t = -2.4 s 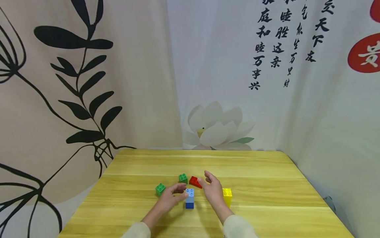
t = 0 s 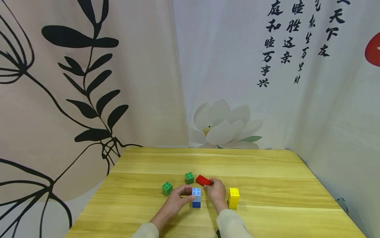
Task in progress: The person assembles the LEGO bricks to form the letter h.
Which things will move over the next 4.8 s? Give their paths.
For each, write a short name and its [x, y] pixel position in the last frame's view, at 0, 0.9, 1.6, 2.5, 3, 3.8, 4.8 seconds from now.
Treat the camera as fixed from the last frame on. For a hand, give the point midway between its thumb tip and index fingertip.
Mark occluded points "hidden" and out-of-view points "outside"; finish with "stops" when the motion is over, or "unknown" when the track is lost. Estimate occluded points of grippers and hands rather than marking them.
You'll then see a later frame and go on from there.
long red brick: [204, 181] [202, 174] [203, 167] [224, 172] [228, 176] [230, 179] [231, 182]
two-tone blue brick stack: [197, 198] [197, 198] [198, 198] [206, 197] [211, 198] [217, 198] [222, 198]
left hand: [192, 191] [192, 191] [193, 191] [201, 191] [206, 191] [213, 192] [218, 191]
right hand: [203, 183] [201, 176] [204, 168] [225, 173] [228, 177] [231, 179] [232, 182]

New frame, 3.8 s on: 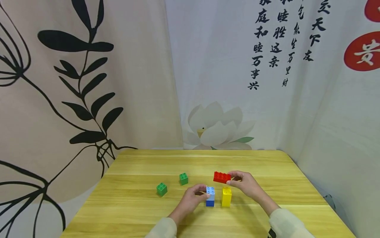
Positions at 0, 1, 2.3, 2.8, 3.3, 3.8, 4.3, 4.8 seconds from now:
long red brick: [222, 178] [224, 181] [221, 184] stops
left hand: [206, 190] [211, 190] [205, 183] [208, 180] [210, 183] stops
right hand: [223, 178] [225, 181] [222, 184] [221, 185] stops

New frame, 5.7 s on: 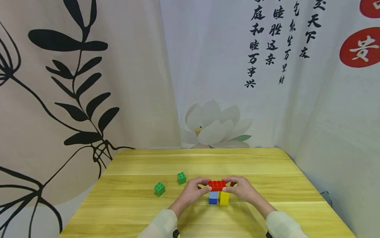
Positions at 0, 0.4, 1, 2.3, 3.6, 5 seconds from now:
long red brick: [217, 186] [218, 186] [217, 186] [216, 187] [216, 187] [196, 185]
two-tone blue brick stack: [213, 198] [213, 198] [213, 198] [212, 199] [212, 199] [192, 197]
yellow brick stack: [224, 198] [224, 198] [224, 198] [224, 198] [224, 199] [204, 197]
left hand: [208, 184] [209, 183] [209, 188] [208, 185] [209, 186] [188, 183]
right hand: [218, 184] [219, 184] [218, 185] [217, 186] [218, 185] [197, 183]

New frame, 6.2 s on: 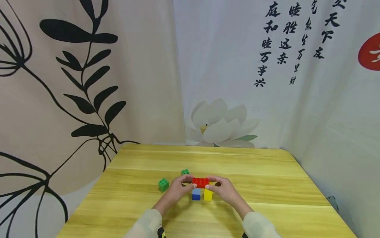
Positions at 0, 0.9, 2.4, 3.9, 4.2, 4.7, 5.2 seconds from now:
left hand: [193, 181] [192, 181] [160, 171] [159, 184] [158, 184] [157, 184] [158, 178]

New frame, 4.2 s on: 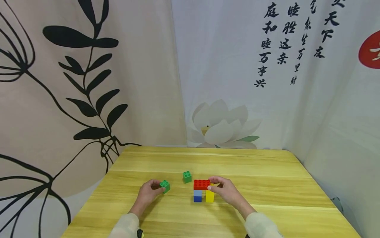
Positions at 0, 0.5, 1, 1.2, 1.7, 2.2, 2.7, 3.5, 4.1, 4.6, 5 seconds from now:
green square brick: [165, 186] [164, 186] [166, 180] [166, 177] [171, 168] [180, 166] [188, 170] [196, 177] [197, 179] stops
left hand: [160, 186] [158, 186] [160, 179] [160, 176] [165, 166] [175, 164] [183, 168] [191, 175] [192, 177] stops

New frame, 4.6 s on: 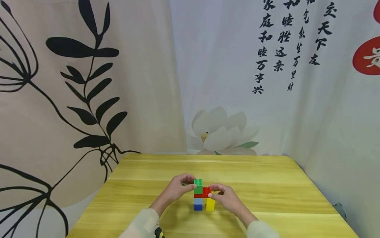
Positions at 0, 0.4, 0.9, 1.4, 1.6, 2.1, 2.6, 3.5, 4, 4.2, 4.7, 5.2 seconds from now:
left hand: [193, 182] [194, 183] [194, 184] [194, 184] [194, 184] [194, 184] [192, 183] [179, 177] [179, 179] [180, 180] [182, 181] [181, 183]

